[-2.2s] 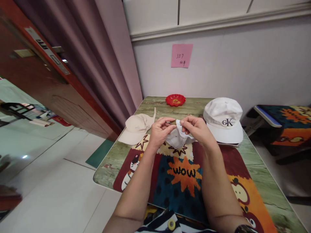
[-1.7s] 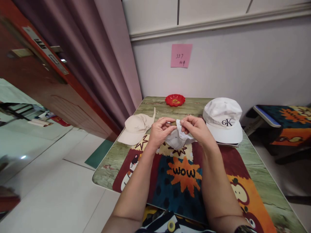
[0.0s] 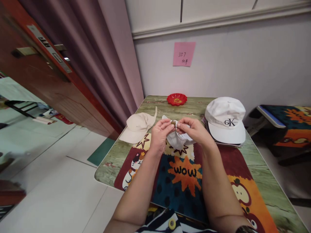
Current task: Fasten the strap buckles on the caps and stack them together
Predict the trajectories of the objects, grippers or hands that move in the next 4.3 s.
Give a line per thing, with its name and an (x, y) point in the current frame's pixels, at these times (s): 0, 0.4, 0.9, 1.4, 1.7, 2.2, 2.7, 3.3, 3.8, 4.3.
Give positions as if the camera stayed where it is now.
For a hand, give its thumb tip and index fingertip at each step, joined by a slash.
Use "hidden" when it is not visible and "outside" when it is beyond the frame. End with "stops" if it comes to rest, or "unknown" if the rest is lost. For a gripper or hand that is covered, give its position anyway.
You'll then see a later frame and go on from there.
white cap with dark pony logo: (177, 138) (176, 137) (177, 137) (176, 136) (176, 136) (175, 136) (174, 137) (174, 137) (173, 136) (168, 137)
left hand: (176, 126)/(171, 121) (173, 123)/(169, 124) (175, 124)/(172, 124) (172, 124)/(169, 125) (173, 125)/(170, 125) (171, 125)/(168, 125) (173, 128)/(171, 129) (173, 130)/(171, 130) (169, 130)/(167, 130) (154, 141)/(159, 134)
right hand: (177, 125)/(177, 129) (176, 124)/(178, 125) (177, 125)/(178, 126) (180, 125)/(181, 128) (180, 123)/(179, 129) (180, 131)/(180, 131) (180, 131)/(180, 132) (179, 131)/(179, 132) (184, 140)/(179, 131) (183, 143)/(178, 137)

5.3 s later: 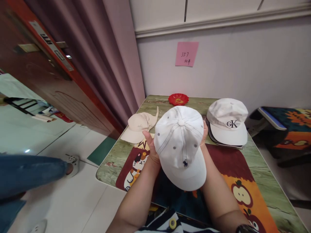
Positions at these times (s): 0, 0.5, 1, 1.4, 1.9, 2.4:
white cap with dark pony logo: (180, 146) (174, 140) (182, 134) (175, 139) (233, 89) (227, 116)
left hand: (144, 130)/(169, 123) (139, 121)/(162, 113) (159, 118)/(172, 118) (162, 126)/(166, 125) (172, 135)/(171, 136) (171, 140)/(171, 140)
right hand: (199, 117)/(185, 115) (205, 121)/(185, 116) (212, 116)/(192, 112) (191, 147)/(186, 144) (247, 112)/(250, 108) (242, 129)/(249, 130)

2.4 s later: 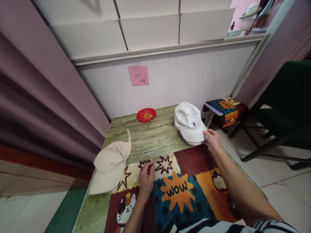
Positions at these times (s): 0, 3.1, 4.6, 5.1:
beige baseball cap: (110, 165) (163, 163) (157, 167) (153, 166)
right hand: (203, 130)/(207, 128) (174, 144)/(169, 142) (159, 162)/(162, 159) (152, 163)/(156, 166)

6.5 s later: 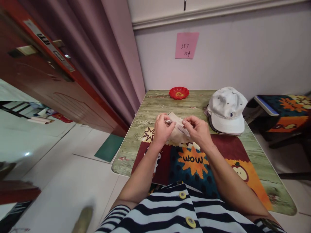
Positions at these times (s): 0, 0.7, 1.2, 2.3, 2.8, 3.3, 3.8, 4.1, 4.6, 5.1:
left hand: (174, 123)/(170, 120) (177, 123)/(172, 118) (180, 123)/(173, 123) (177, 121)/(173, 123) (180, 123)/(175, 124) (179, 123)/(174, 123) (178, 123)/(175, 124) (179, 124)/(176, 123) (180, 126)/(177, 125) (180, 126)/(177, 124)

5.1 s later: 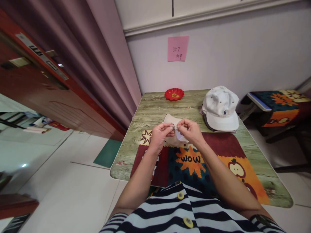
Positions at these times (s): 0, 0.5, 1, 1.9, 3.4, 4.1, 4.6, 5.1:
beige baseball cap: (173, 131) (174, 131) (174, 132) (174, 132) (176, 132) (177, 135) (174, 139) (180, 138)
left hand: (175, 128)/(173, 125) (174, 127)/(170, 126) (175, 129)/(174, 129) (173, 129)/(172, 129) (162, 133)/(167, 127) (155, 115)/(163, 115) (154, 122)/(168, 121) (161, 123)/(170, 123)
right hand: (178, 127)/(177, 128) (179, 128)/(180, 131) (181, 130)/(181, 132) (178, 130)/(178, 131) (197, 134)/(188, 127) (201, 113)/(187, 113) (195, 119)/(181, 120) (198, 123)/(186, 127)

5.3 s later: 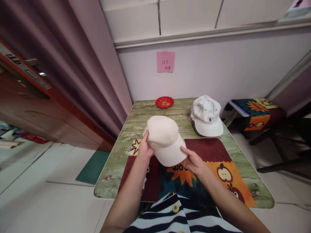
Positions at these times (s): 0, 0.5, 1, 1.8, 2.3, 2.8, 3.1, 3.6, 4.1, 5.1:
beige baseball cap: (165, 139) (206, 85) (208, 114) stops
left hand: (149, 130)/(154, 129) (166, 144)/(165, 143) (166, 147)/(166, 146) (165, 148)/(166, 146) (164, 149)/(166, 147) (165, 149)/(167, 150) (166, 150)/(168, 151) (167, 146)/(167, 135) (165, 129)/(162, 110) (163, 133)/(160, 113)
right hand: (181, 146)/(177, 144) (219, 107)/(217, 105) (218, 124)/(220, 126) (199, 123)/(222, 117) (201, 123)/(220, 118) (180, 140)/(179, 143) (179, 142)/(179, 147) (178, 142)/(182, 132) (184, 125)/(185, 105) (184, 129)/(185, 109)

